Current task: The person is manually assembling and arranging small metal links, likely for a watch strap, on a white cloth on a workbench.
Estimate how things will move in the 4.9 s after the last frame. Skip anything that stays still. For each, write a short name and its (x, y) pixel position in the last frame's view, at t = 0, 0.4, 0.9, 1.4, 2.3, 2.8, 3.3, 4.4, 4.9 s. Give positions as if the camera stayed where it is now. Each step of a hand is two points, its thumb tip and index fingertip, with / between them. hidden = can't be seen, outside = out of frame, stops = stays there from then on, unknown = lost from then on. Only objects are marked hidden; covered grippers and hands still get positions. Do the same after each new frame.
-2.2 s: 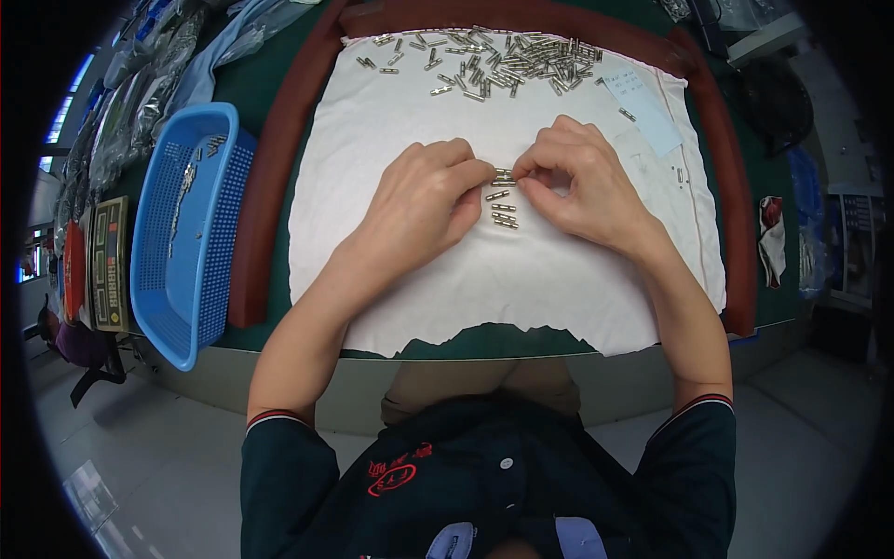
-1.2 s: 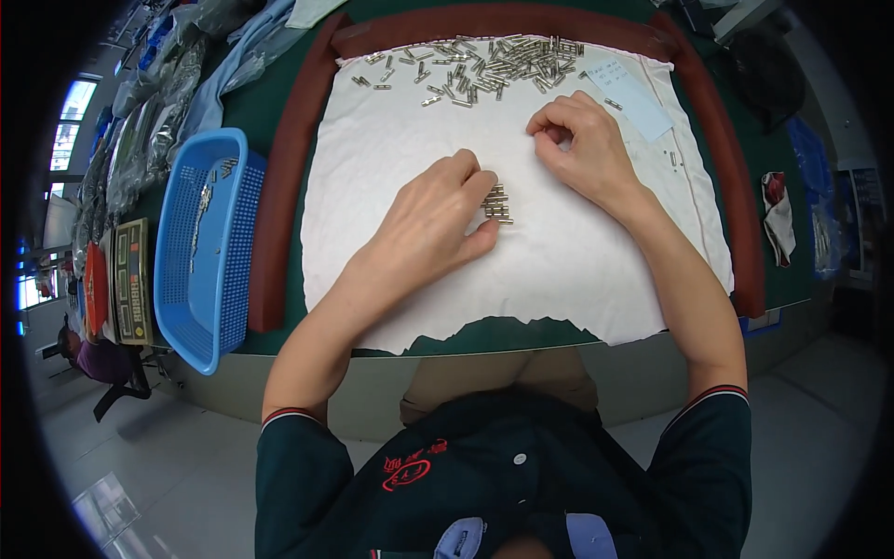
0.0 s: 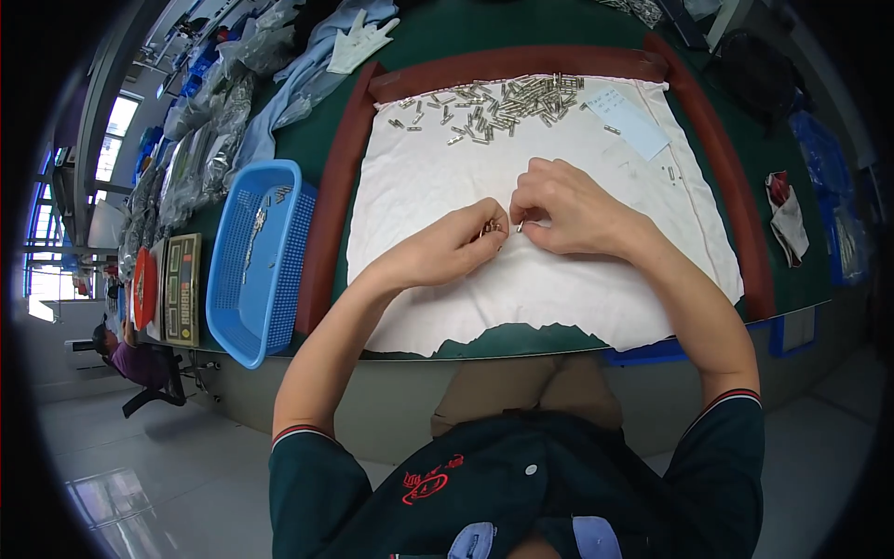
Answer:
bunch of small metal links: hidden hidden hidden hidden (502, 137) (505, 179) stops
left hand: (489, 242)/(487, 239) (465, 207)/(495, 228) (244, 217)/(254, 228) (376, 171)/(376, 162) (487, 150)/(491, 145) (476, 176)/(484, 164) (477, 172)/(482, 165) (485, 180)/(498, 166) (466, 221)/(499, 195)
right hand: (529, 226)/(529, 224) (522, 221)/(525, 218) (472, 343)/(445, 269) (507, 132)/(509, 125) (510, 138)/(512, 133) (525, 178)/(524, 169) (543, 191)/(543, 188) (529, 180)/(530, 178) (538, 154)/(537, 148)

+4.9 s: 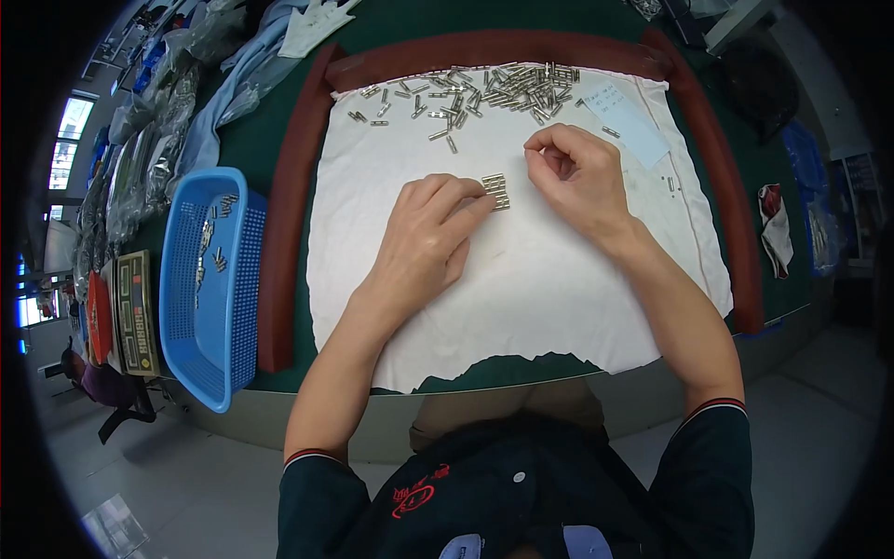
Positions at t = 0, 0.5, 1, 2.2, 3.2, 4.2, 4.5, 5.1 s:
bunch of small metal links: (496, 191) (492, 193) (492, 197) (492, 200) (493, 204) stops
left hand: (448, 232)/(489, 203) (442, 236)/(487, 207) (435, 229)/(483, 196) (440, 220)/(484, 186) (439, 219)/(482, 192) (440, 222)/(484, 193) (445, 221)/(481, 195) (482, 224)/(475, 207)

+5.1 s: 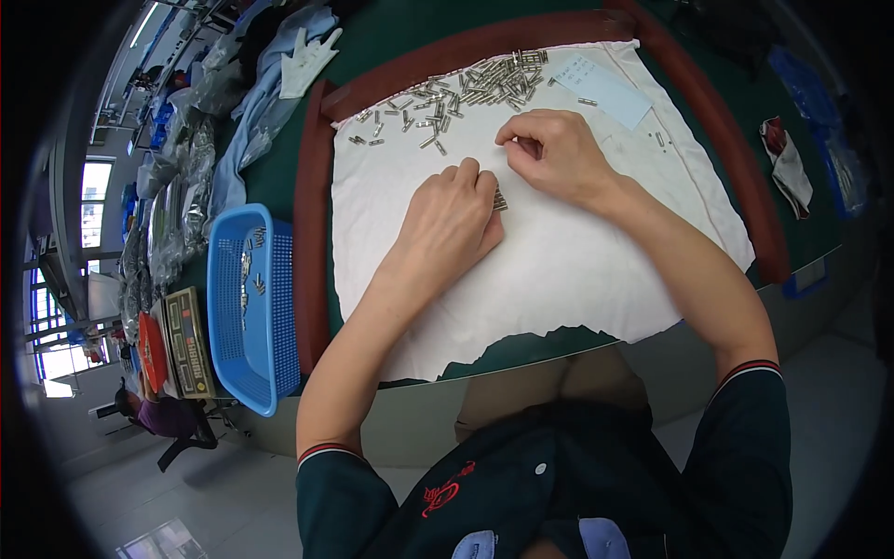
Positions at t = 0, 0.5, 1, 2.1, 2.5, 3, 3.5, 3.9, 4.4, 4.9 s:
blue plastic basket: (251, 303) (251, 303) (251, 303) (251, 303) (251, 303) (263, 292) (199, 368) (128, 450) (109, 430) (99, 394)
bunch of small metal links: (499, 200) hidden hidden (386, 236) (241, 336) hidden hidden hidden hidden hidden
left hand: (483, 215)/(473, 200) (479, 199)/(480, 191) (482, 205)/(479, 189) (346, 220)/(372, 224) (196, 344)/(187, 332) (271, 375)/(259, 365) (221, 459)/(209, 439) (139, 496)/(137, 496) (103, 448)/(99, 460) (97, 403)/(83, 410)
right hand: (511, 147)/(500, 140) (510, 143)/(500, 139) (510, 145)/(503, 140) (508, 164)/(506, 162) (517, 149)/(517, 153) (514, 146)/(515, 151) (527, 143)/(533, 152) (537, 127)/(543, 138) (533, 150)/(536, 147) (536, 155)/(538, 152)

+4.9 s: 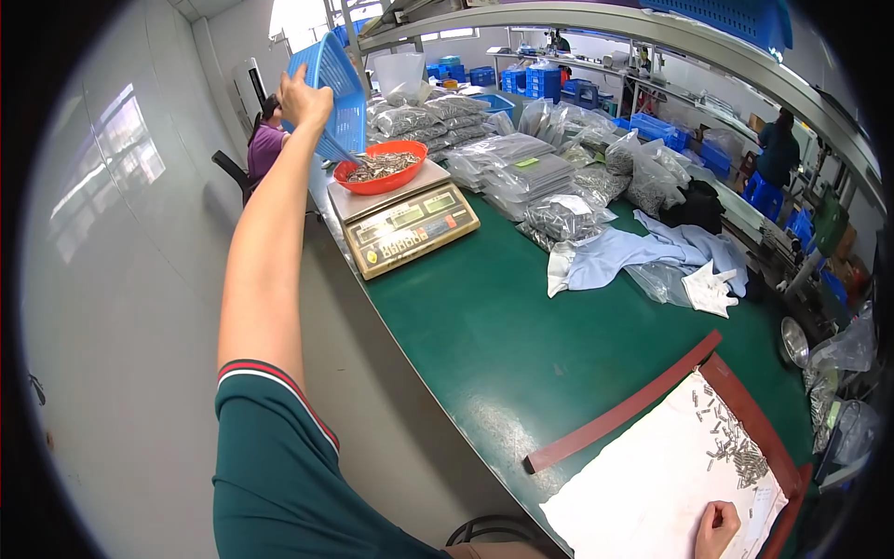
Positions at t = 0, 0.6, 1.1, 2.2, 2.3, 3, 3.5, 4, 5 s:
blue plastic basket: (332, 98) (333, 90) (322, 100) (449, 270) (504, 305) (562, 354) stops
bunch of small metal links: hidden hidden hidden hidden hidden hidden hidden (720, 455) (685, 501)
left hand: (313, 92)/(299, 65) (315, 85)/(310, 50) (300, 100)/(289, 67) (326, 327)/(312, 273) (384, 361)/(368, 303) (440, 376)/(426, 353) (703, 459)/(704, 439) (710, 456)/(716, 447) (673, 490)/(680, 483)
right hand: (709, 510)/(708, 507) (709, 508)/(710, 506) (710, 509)/(711, 508) (708, 506)/(708, 507) (707, 510)/(707, 510) (701, 512)/(700, 513) (729, 479)/(734, 479) (720, 467)/(721, 465) (698, 483)/(700, 490)

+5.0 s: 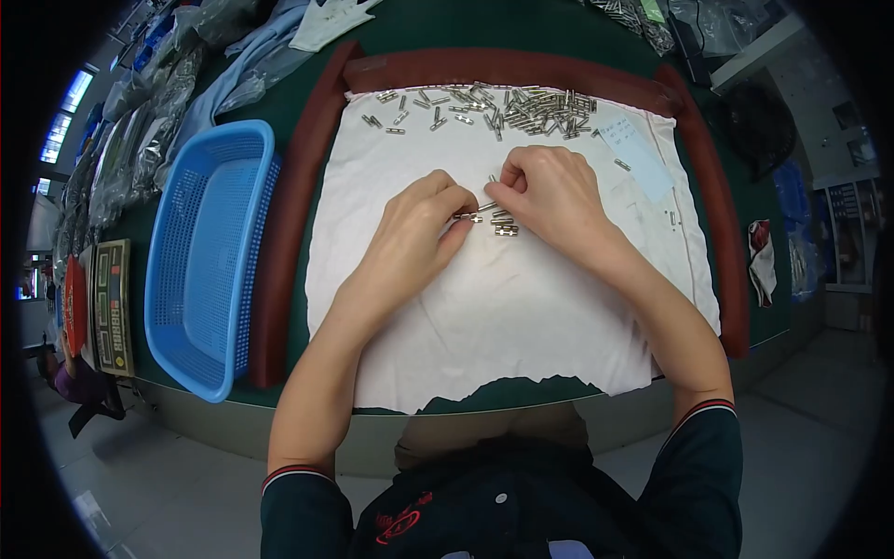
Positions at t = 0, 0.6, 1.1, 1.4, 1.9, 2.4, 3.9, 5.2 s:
left hand: (459, 227)/(462, 211) (461, 208)/(476, 190) (474, 212)/(491, 194) (470, 209)/(486, 193) (443, 270)/(478, 241) (446, 273)/(494, 239) (440, 254)/(492, 214) (441, 246)/(474, 222)
right hand: (494, 187)/(511, 190) (525, 204)/(526, 202) (527, 224)/(530, 224) (525, 211)/(526, 209) (548, 248)/(530, 235) (543, 252)/(521, 234) (544, 244)/(514, 211) (544, 256)/(516, 246)

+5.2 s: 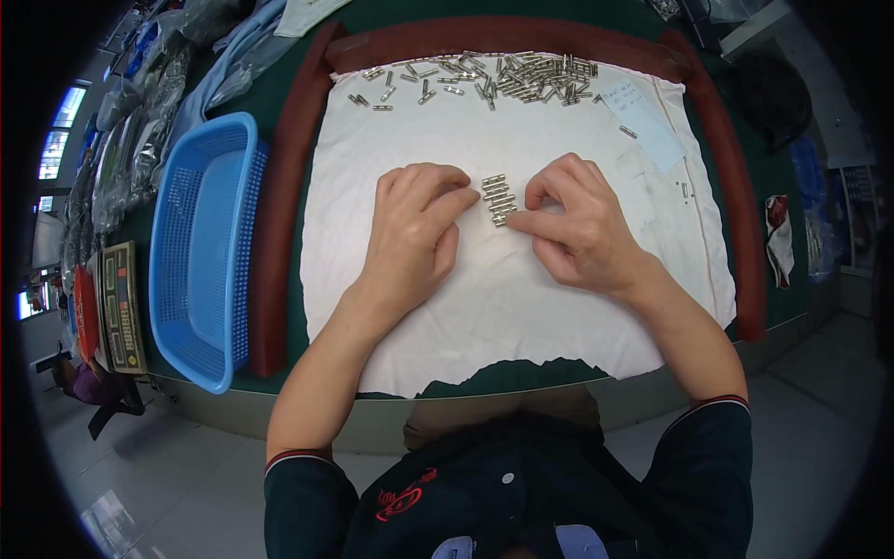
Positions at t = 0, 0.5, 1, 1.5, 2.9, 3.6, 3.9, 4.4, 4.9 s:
bunch of small metal links: (499, 200) (494, 188) (501, 194) hidden (200, 240) stops
bunch of small metal links: hidden hidden hidden hidden hidden (528, 87) (506, 163) (502, 177) (503, 176)
left hand: (437, 224)/(468, 197) (423, 201)/(434, 179) (484, 204)/(470, 177) (474, 205)/(478, 189) (350, 151)/(346, 137) (513, 114)/(507, 83) (492, 182)/(498, 151) (472, 216)/(484, 166) (470, 200)/(487, 178)
right hand: (545, 231)/(515, 221) (562, 179)/(543, 164) (567, 170)/(556, 162) (564, 171)/(553, 164) (575, 150)/(565, 145) (552, 108)/(541, 91) (531, 167)/(523, 160) (536, 187)/(538, 172) (516, 184)/(515, 167)

